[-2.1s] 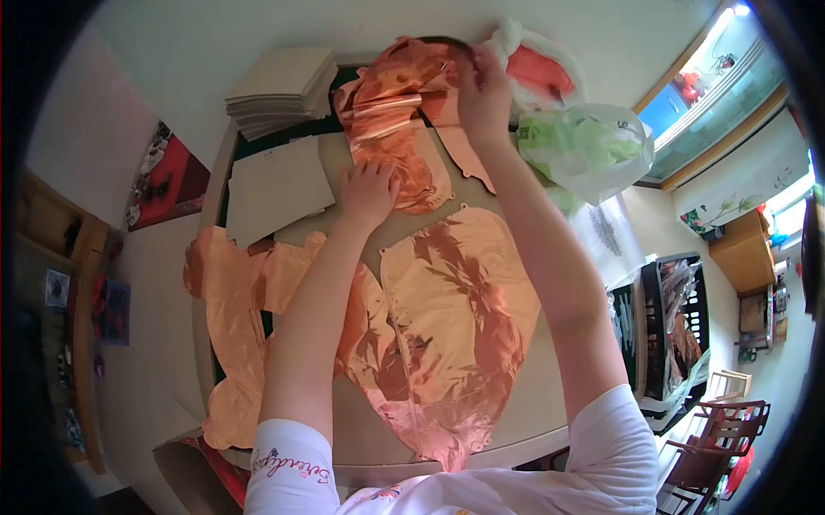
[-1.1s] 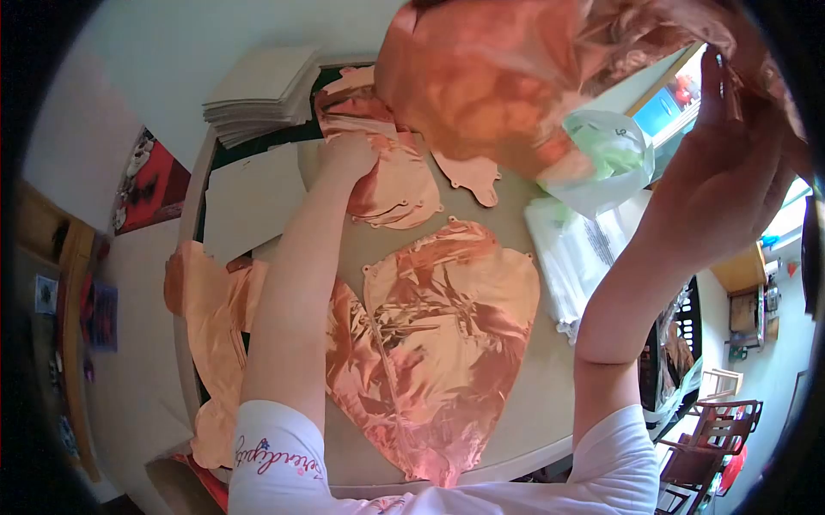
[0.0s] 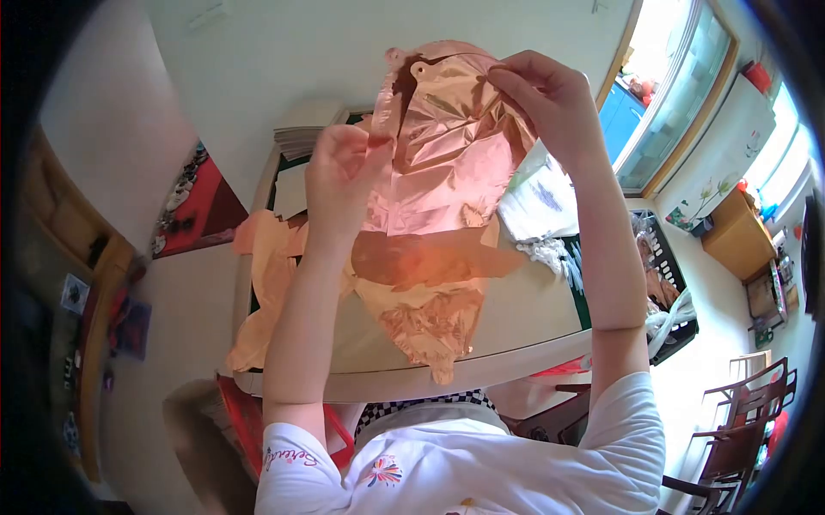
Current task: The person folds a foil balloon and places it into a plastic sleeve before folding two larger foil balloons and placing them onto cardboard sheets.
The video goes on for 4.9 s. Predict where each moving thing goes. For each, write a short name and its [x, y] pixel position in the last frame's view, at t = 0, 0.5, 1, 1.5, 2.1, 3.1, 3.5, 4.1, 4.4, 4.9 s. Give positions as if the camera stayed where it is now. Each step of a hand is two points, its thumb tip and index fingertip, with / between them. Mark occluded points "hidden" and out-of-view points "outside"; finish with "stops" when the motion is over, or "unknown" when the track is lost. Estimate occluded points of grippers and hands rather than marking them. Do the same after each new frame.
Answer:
rose-gold shaped foil balloon: [441, 167] [423, 193] [418, 208] [407, 204] [385, 228] [417, 235] [429, 268] [436, 273] stops
left hand: [382, 147]/[372, 129] [387, 148]/[383, 139] [397, 159]/[406, 158] [401, 153]/[409, 149] [375, 166]/[378, 160] [418, 330]/[427, 310] [423, 338]/[428, 324] [424, 334]/[428, 324] [424, 331]/[428, 319] [420, 340]/[428, 323]
right hand: [494, 73]/[489, 75] [469, 81]/[467, 87] [449, 109]/[454, 98] [458, 121]/[455, 90] [420, 322]/[397, 283] [449, 198]/[435, 181] [458, 224]/[441, 207] [469, 277]/[468, 257] stops

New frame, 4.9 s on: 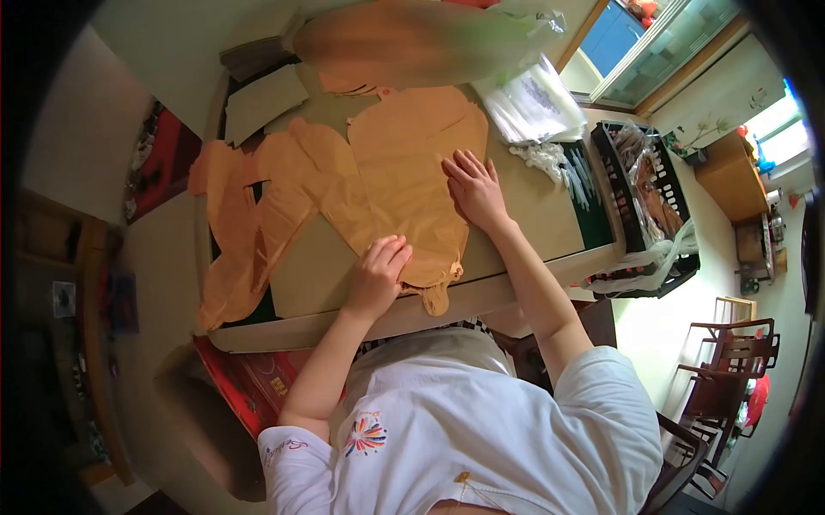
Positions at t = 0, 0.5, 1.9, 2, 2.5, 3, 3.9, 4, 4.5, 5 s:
rose-gold shaped foil balloon: [415, 183] [414, 172] [414, 173] [410, 171] [417, 148] [419, 146] [424, 151] [426, 150] [404, 142] [400, 137]
left hand: [401, 265]/[409, 244] [436, 245]/[430, 208] [432, 246]/[427, 216] [432, 245]/[427, 216] [428, 179]/[431, 162] [420, 176]/[420, 154] [422, 178]/[425, 158] stops
right hand: [452, 181]/[448, 161] [452, 180]/[448, 161] [451, 196]/[442, 169] [439, 196]/[432, 169] [436, 196]/[431, 172] [437, 191]/[428, 169] [473, 232]/[455, 222] [460, 172]/[457, 158] [439, 103]/[450, 85] [405, 71]/[416, 62]

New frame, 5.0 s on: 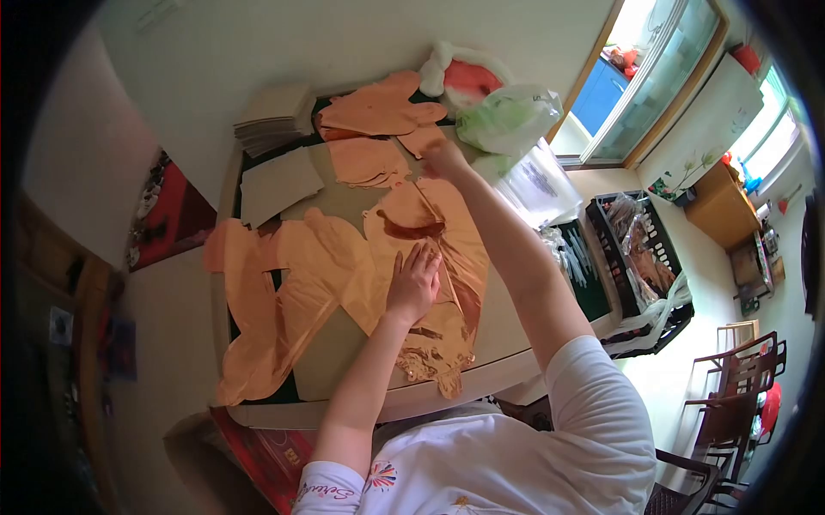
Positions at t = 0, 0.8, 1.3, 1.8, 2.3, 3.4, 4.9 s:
rose-gold shaped foil balloon: [412, 232] [411, 229] [412, 229] [410, 226] [410, 228] [398, 234] [399, 209]
left hand: [436, 275]/[438, 256] [436, 277]/[438, 255] [435, 277]/[437, 255] [435, 277]/[436, 255] [435, 277]/[436, 255] [434, 276]/[427, 246] [427, 241]/[432, 222]
right hand: [415, 165]/[425, 154] [445, 192]/[450, 188] [445, 186]/[448, 183] [443, 196]/[446, 187] [440, 194]/[446, 190] [435, 245]/[423, 224] [436, 256]/[429, 235]

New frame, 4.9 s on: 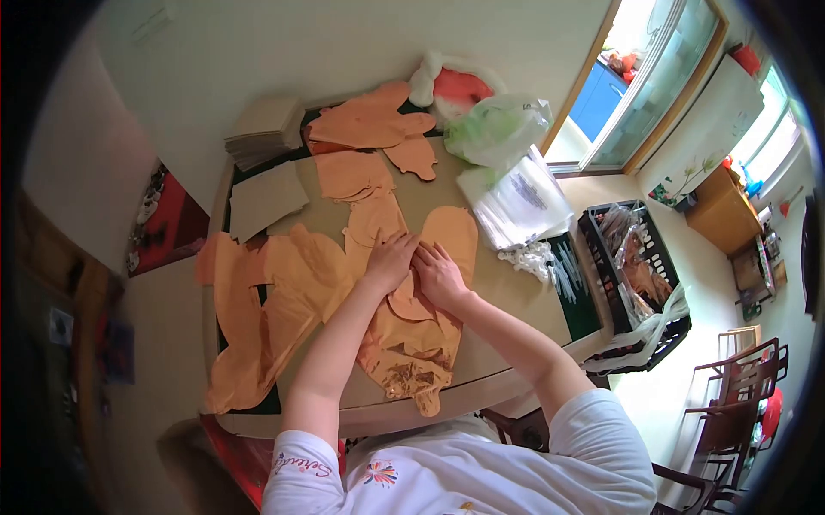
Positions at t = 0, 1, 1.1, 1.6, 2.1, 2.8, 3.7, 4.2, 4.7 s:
left hand: [409, 257]/[414, 237] [408, 259]/[402, 238] [407, 262]/[401, 239] [407, 261]/[401, 237] [405, 263]/[401, 236] [411, 262]/[403, 235] [376, 261]/[365, 241] [408, 290]/[404, 272] [408, 291]/[402, 271]
right hand: [417, 273]/[410, 252] [419, 275]/[410, 248] [418, 272]/[410, 250] [457, 251]/[475, 246] [441, 231]/[458, 205] [446, 238]/[443, 217] [423, 287]/[412, 266] [418, 283]/[411, 260] [421, 279]/[412, 259]

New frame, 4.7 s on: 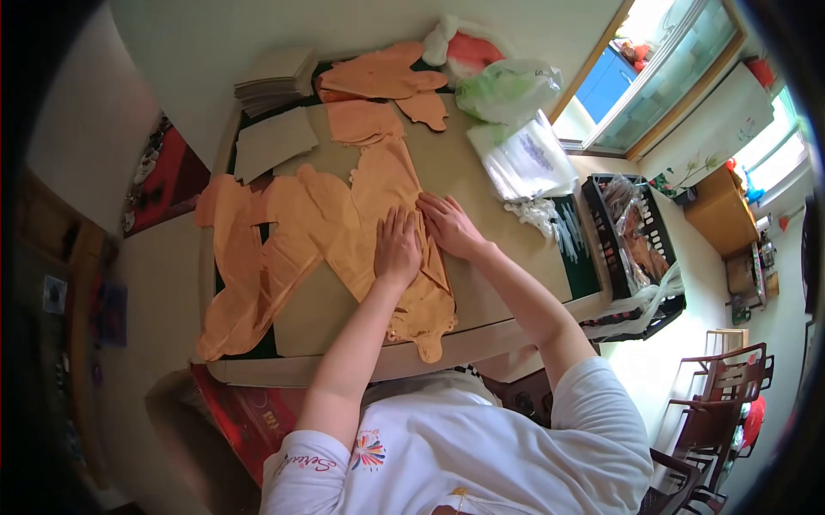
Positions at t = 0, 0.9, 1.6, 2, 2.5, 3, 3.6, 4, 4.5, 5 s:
large V-shaped rose-gold foil balloon: [415, 290] [416, 293] [414, 289] [412, 280] [402, 265] [395, 261] [398, 263] stops
left hand: [415, 232]/[410, 213] [417, 233]/[411, 212] [417, 232]/[409, 211] [421, 216]/[422, 196] [401, 175]/[403, 158] [361, 177]/[347, 182] [377, 181]/[361, 177] [377, 173]/[369, 170] [397, 205]/[390, 186] [394, 202]/[388, 183]
right hand: [428, 222]/[420, 201] [475, 296]/[451, 286] [425, 227]/[419, 206] [425, 228]/[419, 207] [425, 226]/[418, 205] [423, 228]/[418, 207] [422, 227]/[418, 205] [423, 229]/[418, 205] [424, 230]/[418, 206] [406, 209]/[403, 189]

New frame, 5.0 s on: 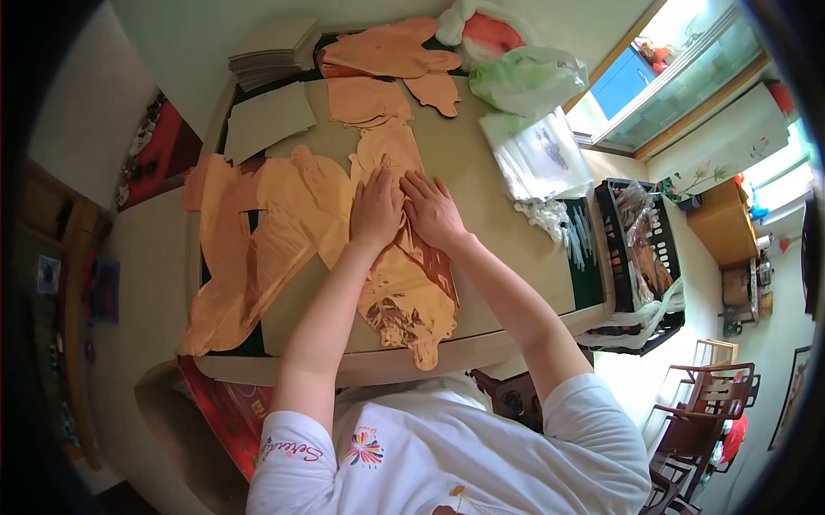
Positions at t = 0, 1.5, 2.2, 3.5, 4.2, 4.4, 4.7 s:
left hand: [396, 194]/[390, 171] [401, 205]/[392, 205] [401, 217]/[388, 189] [396, 295]/[394, 262] [377, 256]/[371, 229] [367, 213]/[362, 190] [368, 220]/[362, 196]

